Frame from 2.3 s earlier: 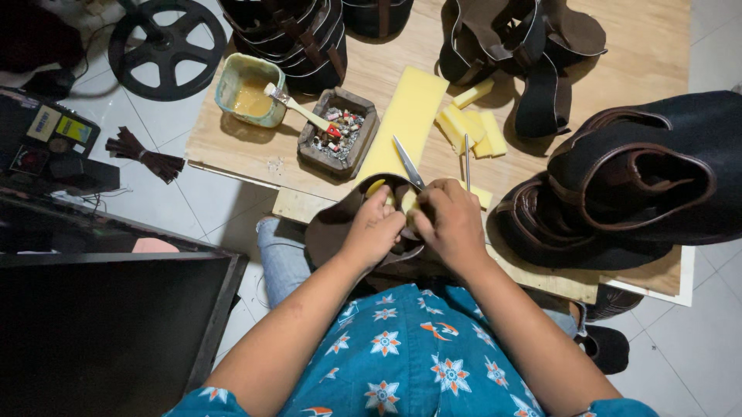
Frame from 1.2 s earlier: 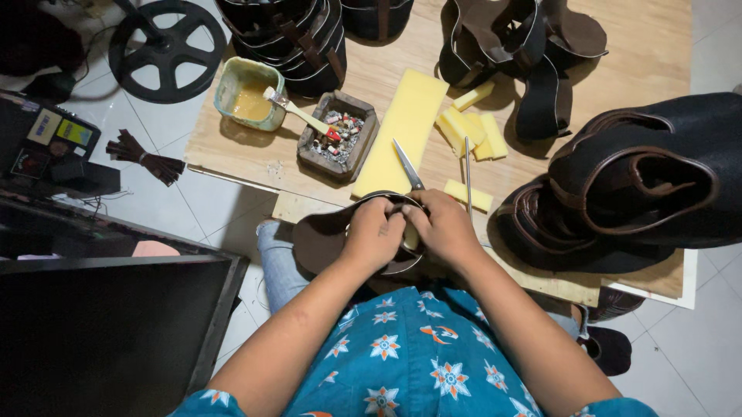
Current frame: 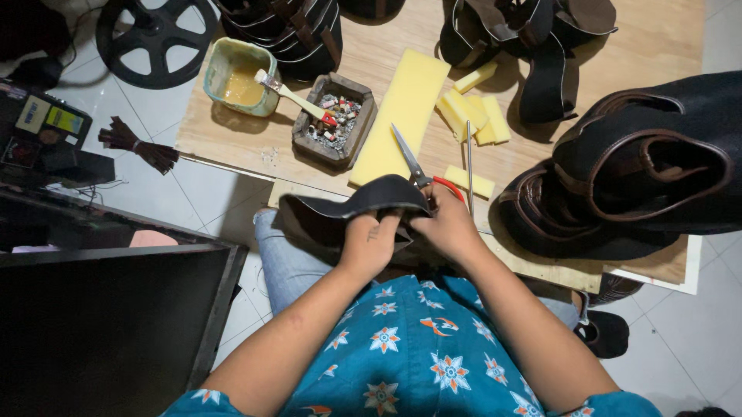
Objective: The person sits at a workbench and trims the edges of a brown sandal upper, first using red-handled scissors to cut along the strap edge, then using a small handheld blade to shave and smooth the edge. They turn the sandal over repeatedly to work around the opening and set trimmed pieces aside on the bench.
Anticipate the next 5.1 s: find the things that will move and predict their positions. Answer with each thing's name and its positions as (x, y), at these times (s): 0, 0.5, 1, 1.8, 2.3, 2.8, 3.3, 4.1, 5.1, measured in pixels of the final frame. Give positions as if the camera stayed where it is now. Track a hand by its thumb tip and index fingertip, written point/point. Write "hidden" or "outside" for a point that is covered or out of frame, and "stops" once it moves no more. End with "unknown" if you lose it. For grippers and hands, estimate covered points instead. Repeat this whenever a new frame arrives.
brown and black sandal upper: (342, 212) (335, 209) (343, 232) (348, 236) (348, 232) (348, 231) (350, 235) (348, 238) (475, 95)
small yellow foam strip: hidden hidden hidden hidden hidden (421, 192) (428, 212) hidden hidden
left hand: (398, 213)/(389, 233) (401, 206)/(394, 207) (409, 205)/(405, 212) (418, 215)/(416, 218) (419, 217)/(414, 219) (421, 211)/(416, 214) (422, 214)/(421, 211) (417, 229)/(419, 201) (402, 168)/(402, 165)
right hand: (412, 220)/(421, 198) (417, 209)/(419, 180) (414, 200)/(418, 181) (419, 190)/(431, 184) (417, 179)/(430, 176) (424, 196)/(433, 180) (429, 196)/(429, 184) (431, 197)/(441, 174) (427, 175)/(422, 171)

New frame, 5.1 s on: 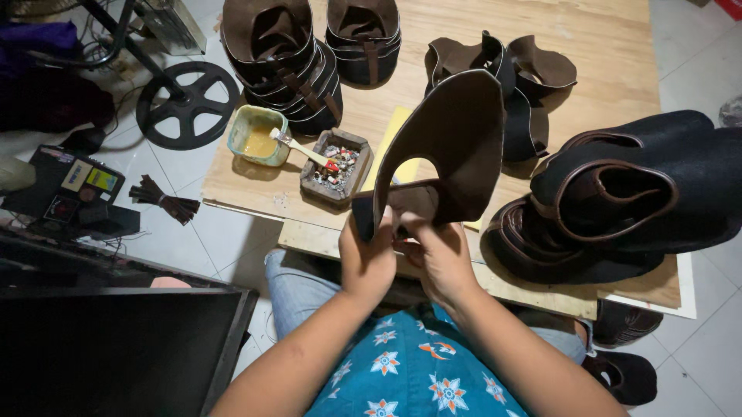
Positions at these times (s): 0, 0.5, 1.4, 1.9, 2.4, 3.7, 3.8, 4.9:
brown and black sandal upper: (446, 151) (471, 174) (460, 184) (464, 181) (415, 158) (412, 176) (412, 177) (357, 238)
left hand: (388, 212)/(389, 210) (383, 214)/(385, 199) (396, 217)/(386, 202) (397, 222)/(381, 205) (381, 223)/(381, 213) (391, 243)/(381, 222) (407, 271)/(398, 241) (430, 223)/(424, 221)
right hand: (411, 218)/(407, 215) (443, 205)/(439, 202) (417, 227)/(412, 224) (425, 223)/(424, 212) (420, 214)/(422, 201) (434, 218)/(428, 213) (453, 208)/(443, 203) (431, 225)/(428, 220)

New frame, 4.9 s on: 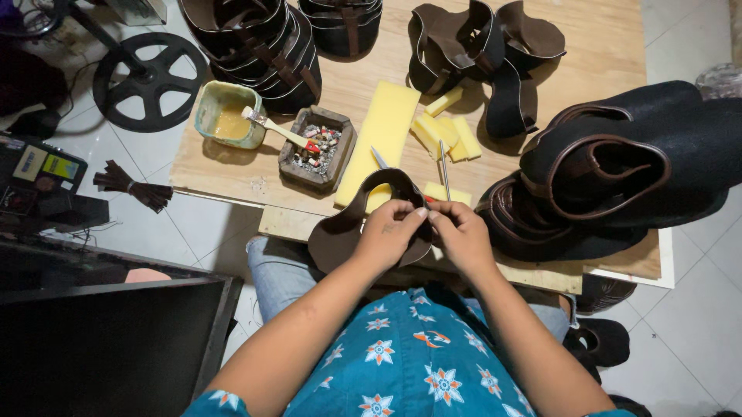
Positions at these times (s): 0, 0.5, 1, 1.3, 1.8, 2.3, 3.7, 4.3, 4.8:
brown and black sandal upper: (351, 226) (346, 229) (349, 236) (345, 239) (346, 240) (351, 238) (398, 266) (402, 263) (404, 263)
thin metal hand tool: (445, 171) (445, 171) (445, 171) (445, 171) (445, 171) (445, 171) (445, 171) (441, 154) (445, 200)
left hand: (428, 209)/(420, 206) (419, 209)/(421, 214) (416, 217)/(411, 221) (414, 211)/(406, 219) (413, 221)/(403, 226) (413, 221)/(403, 222) (379, 218)/(392, 199) (379, 221)/(393, 211) (382, 215)/(390, 210)
right hand: (429, 210)/(425, 205) (422, 221)/(422, 206) (425, 215)/(426, 206) (419, 210)/(423, 199) (415, 213)/(420, 198) (413, 220)/(416, 204) (403, 213)/(395, 203) (437, 162)/(444, 153) (439, 201)/(443, 197)

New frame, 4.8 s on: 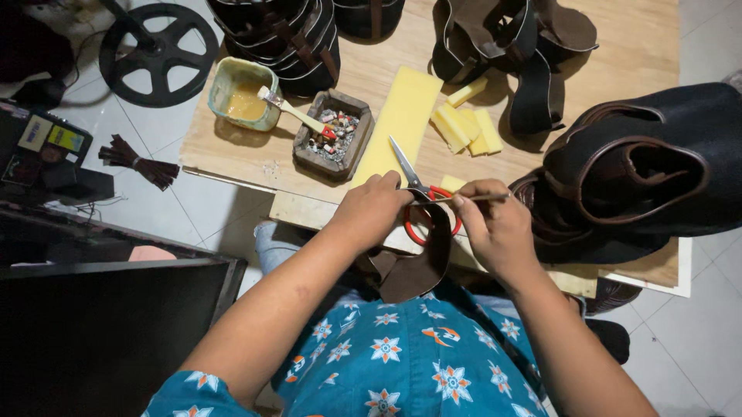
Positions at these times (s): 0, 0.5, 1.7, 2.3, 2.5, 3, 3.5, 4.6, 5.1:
brown and black sandal upper: (417, 257) (417, 258) (411, 256) (402, 254) (405, 254) (398, 253) (394, 253) (443, 151) (452, 179)
thin metal hand tool: (466, 198) (469, 201) (459, 201) (483, 171) hidden hidden hidden hidden (436, 264)
left hand: (397, 207)/(406, 203) (404, 214)/(411, 211) (402, 209)/(403, 207) (397, 183)/(403, 169) (398, 183)/(402, 167) (393, 188)/(399, 174) (394, 189)/(399, 174) (399, 214)/(396, 180) (405, 237)/(392, 187)
right hand: (459, 198)/(463, 194) (461, 202)/(466, 194) (449, 207)/(451, 198) (476, 174)/(472, 155) (424, 203)/(434, 175) (424, 200)/(426, 190) (409, 197)/(410, 183) (434, 199)/(427, 195) (434, 201)/(428, 202)

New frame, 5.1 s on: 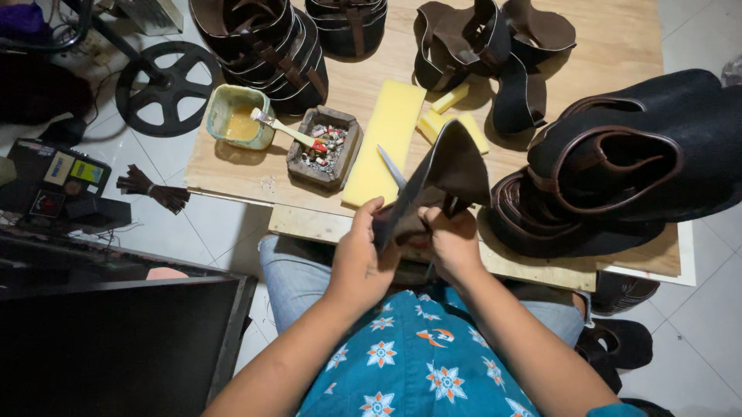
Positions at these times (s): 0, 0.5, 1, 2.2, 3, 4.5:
brown and black sandal upper: (438, 185) (330, 250) (329, 248) (353, 254) stops
thin metal hand tool: (430, 269) (447, 290) hidden hidden (480, 241) (459, 237)
left hand: (396, 243)/(380, 197) (382, 233)/(392, 223) (399, 232)/(393, 234) (399, 238)/(402, 234) (400, 240)/(403, 230) (407, 256)/(418, 236)
right hand: (425, 208)/(420, 210) (411, 238)/(407, 235) (420, 229)/(416, 232) (424, 223)/(426, 223) (467, 238)/(468, 235) (471, 218)/(466, 208)

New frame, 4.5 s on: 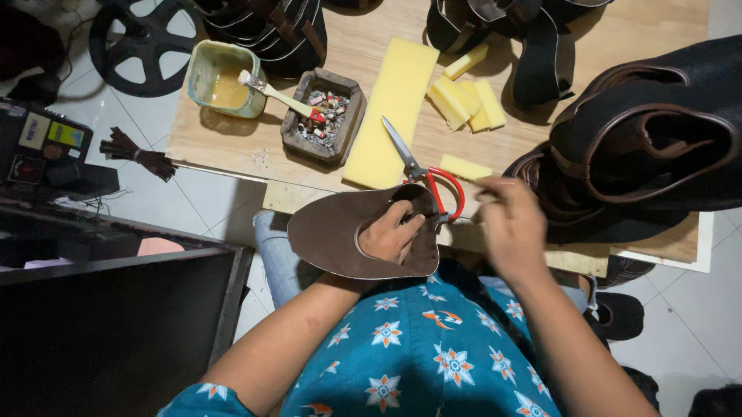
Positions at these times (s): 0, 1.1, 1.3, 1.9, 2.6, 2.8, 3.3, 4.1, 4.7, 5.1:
brown and black sandal upper: (354, 232) (377, 274) (362, 259) (306, 235) (315, 255) (321, 263) (353, 247) (340, 272) (300, 277) (319, 297)
thin metal hand tool: (466, 222) hidden hidden (481, 270) (500, 237) (496, 224) (451, 213) (449, 208) (477, 253) (466, 248)
left hand: (411, 237)/(422, 217) (432, 255)/(432, 214) (406, 215)/(421, 206) (382, 234)/(404, 227) (402, 243)/(419, 223) (407, 251)/(410, 216) (419, 248)/(432, 233) (392, 236)/(402, 223) (370, 213)/(383, 208) (377, 219)/(387, 220)
right hand: (480, 203)/(476, 192) (429, 227)/(432, 212) (463, 213)/(447, 210) (456, 262)/(454, 261) (482, 224)/(466, 227) (492, 216)/(473, 221) (428, 235)/(427, 221) (441, 222)/(431, 214) (470, 253)/(460, 241) (455, 247)/(442, 243)

